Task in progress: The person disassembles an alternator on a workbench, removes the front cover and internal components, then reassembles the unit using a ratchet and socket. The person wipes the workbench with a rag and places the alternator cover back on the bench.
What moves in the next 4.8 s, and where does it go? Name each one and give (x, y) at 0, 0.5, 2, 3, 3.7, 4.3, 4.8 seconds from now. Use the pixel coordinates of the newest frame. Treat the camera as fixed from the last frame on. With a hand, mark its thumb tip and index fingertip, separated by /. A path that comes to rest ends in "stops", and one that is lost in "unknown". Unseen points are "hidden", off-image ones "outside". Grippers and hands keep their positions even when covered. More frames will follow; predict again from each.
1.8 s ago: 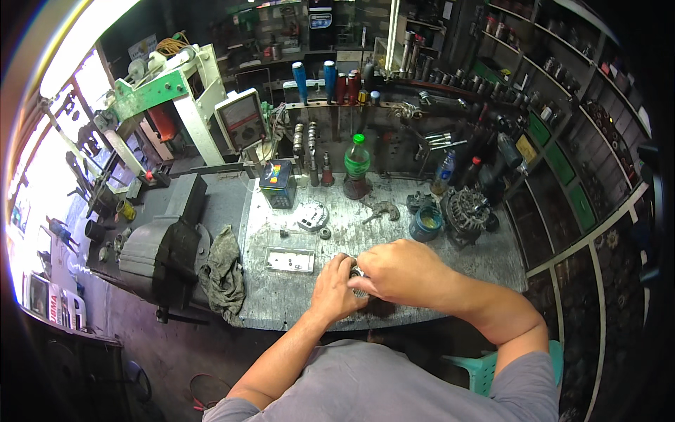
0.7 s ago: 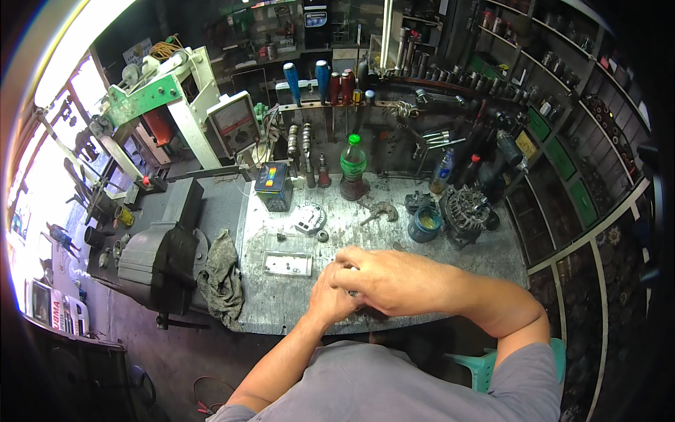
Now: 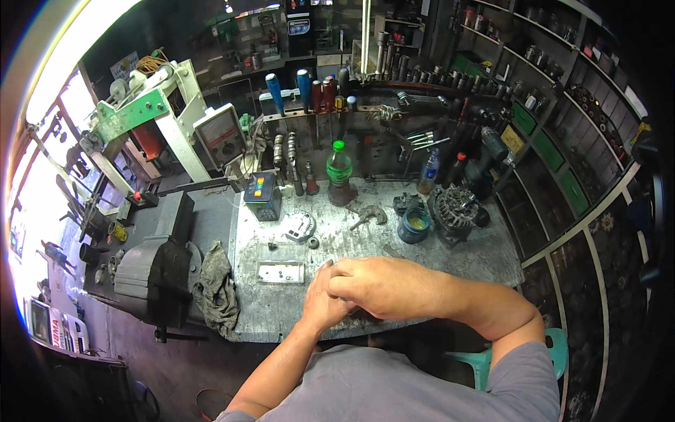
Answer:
blue-handled screwdriver: (345, 280) (350, 273) (413, 273) (387, 276) (375, 280) (382, 273) (380, 277)
silver open alternator body: (344, 288) (342, 285) (347, 289) (353, 286) (351, 286) (357, 283) (357, 278)
left hand: (363, 301)/(344, 269) (358, 298)/(341, 271) (353, 304)/(336, 275) (358, 297)/(338, 271) (357, 297)/(338, 270) (360, 292)/(343, 267) (362, 287)/(345, 263)
right hand: (332, 306)/(334, 287) (339, 288)/(343, 262) (408, 285)/(426, 258) (381, 285)/(389, 260) (378, 287)/(386, 271) (372, 291)/(394, 271) (380, 285)/(380, 262)

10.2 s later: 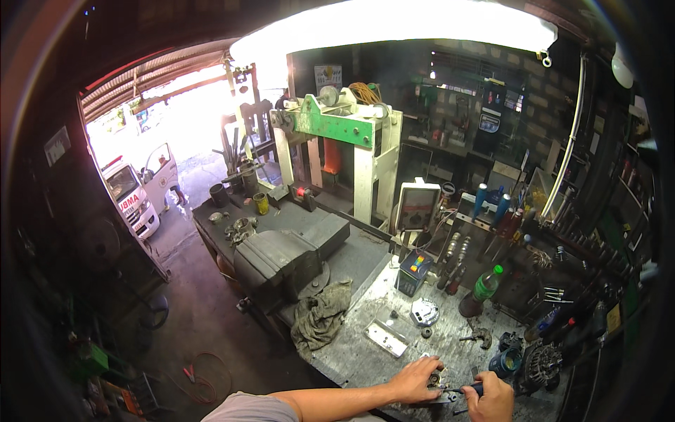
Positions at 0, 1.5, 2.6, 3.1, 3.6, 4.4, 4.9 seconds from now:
silver open alternator body: (443, 384) (429, 382) (436, 379) (435, 381) (423, 376) (426, 383) (417, 373)
left hand: (436, 391)/(439, 365) (424, 395)/(430, 367) (431, 389)/(438, 365) (431, 390)/(437, 365) (424, 390)/(428, 364) (423, 396)/(429, 369) (418, 395)/(425, 365)
right hand: (469, 389)/(478, 377) (456, 393)/(468, 382) (464, 393)/(469, 378) (464, 398)/(470, 385) (450, 394)/(461, 387) (456, 397)/(469, 386) (452, 393)/(461, 380)

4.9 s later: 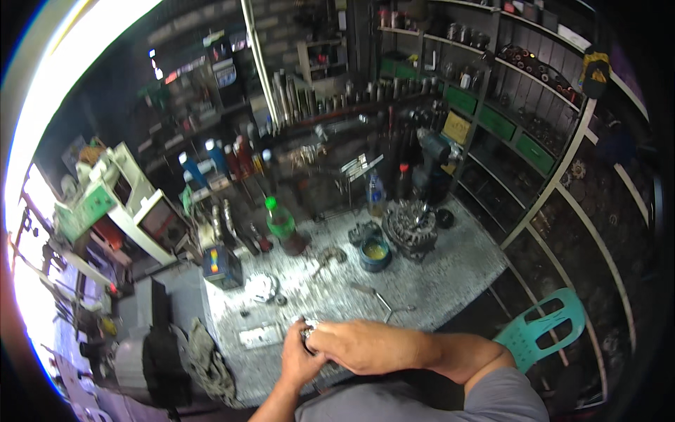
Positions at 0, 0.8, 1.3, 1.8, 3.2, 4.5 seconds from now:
blue-handled screwdriver: hidden (337, 333) (343, 328) (344, 338) (331, 347) (336, 346)
left hand: (332, 350)/(307, 326) (342, 351)/(315, 320) (345, 353)/(320, 322) (342, 356)/(324, 325) (337, 362)/(324, 328) (326, 364)/(318, 351)
right hand: (325, 354)/(315, 339) (320, 351)/(324, 347) (331, 334)/(334, 336) (330, 350)/(331, 348) (315, 359)/(325, 354) (328, 341)/(327, 349)

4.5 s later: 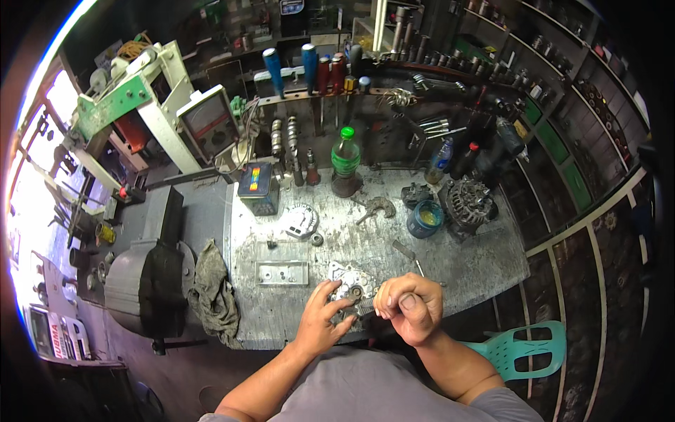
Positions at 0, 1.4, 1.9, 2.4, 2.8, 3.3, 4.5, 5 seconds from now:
blue-handled screwdriver: (405, 303) (371, 299) (363, 311) (377, 306) (371, 311) (382, 309) (408, 311) (404, 308)
left hand: (352, 318)/(349, 301) (358, 312)/(352, 299) (363, 316)/(348, 272) (363, 318)/(345, 271) (338, 313)/(314, 282) (245, 276)/(242, 268) (330, 329)/(328, 323) (333, 331)/(329, 325)
right hand: (401, 295)/(390, 304) (379, 309)/(370, 283) (370, 329)/(378, 310) (385, 312)/(393, 300) (375, 328)/(385, 308) (391, 321)/(389, 299) (417, 305)/(430, 289) (411, 305)/(422, 290)

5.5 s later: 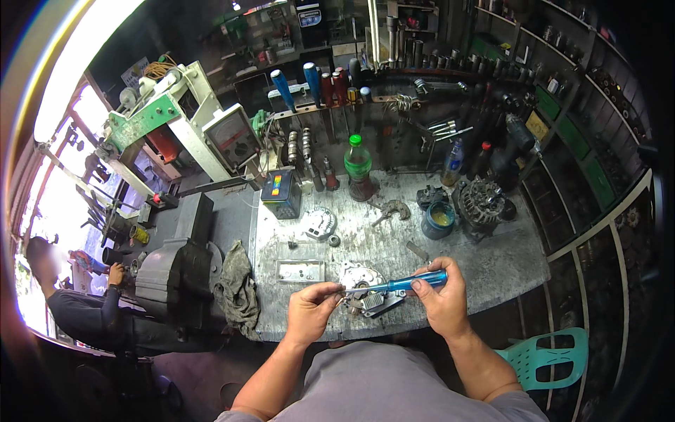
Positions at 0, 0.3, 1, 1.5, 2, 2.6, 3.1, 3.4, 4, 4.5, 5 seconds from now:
blue-handled screwdriver: (405, 284) (401, 285) (376, 277) (371, 275) (362, 275) (362, 278) (368, 274) (366, 275) (361, 274) (354, 278) (351, 283)
left hand: (340, 296)/(339, 286) (354, 295)/(353, 286) (361, 298)/(358, 287) (362, 297)/(356, 284) (365, 298)/(359, 284) (368, 296)/(364, 282) (370, 301)/(360, 278) (369, 301)/(359, 282) (369, 302)/(360, 283) (369, 300)/(339, 268) (369, 301)/(343, 269)
right hand: (414, 283)/(426, 268) (404, 289)/(415, 274) (369, 283)/(374, 259) (364, 284)/(369, 259) (355, 287)/(366, 264) (363, 288)/(369, 266) (373, 283)/(382, 266) (370, 282)/(379, 266) (364, 282)/(373, 267) (356, 284)/(358, 266) (349, 295)/(351, 274)

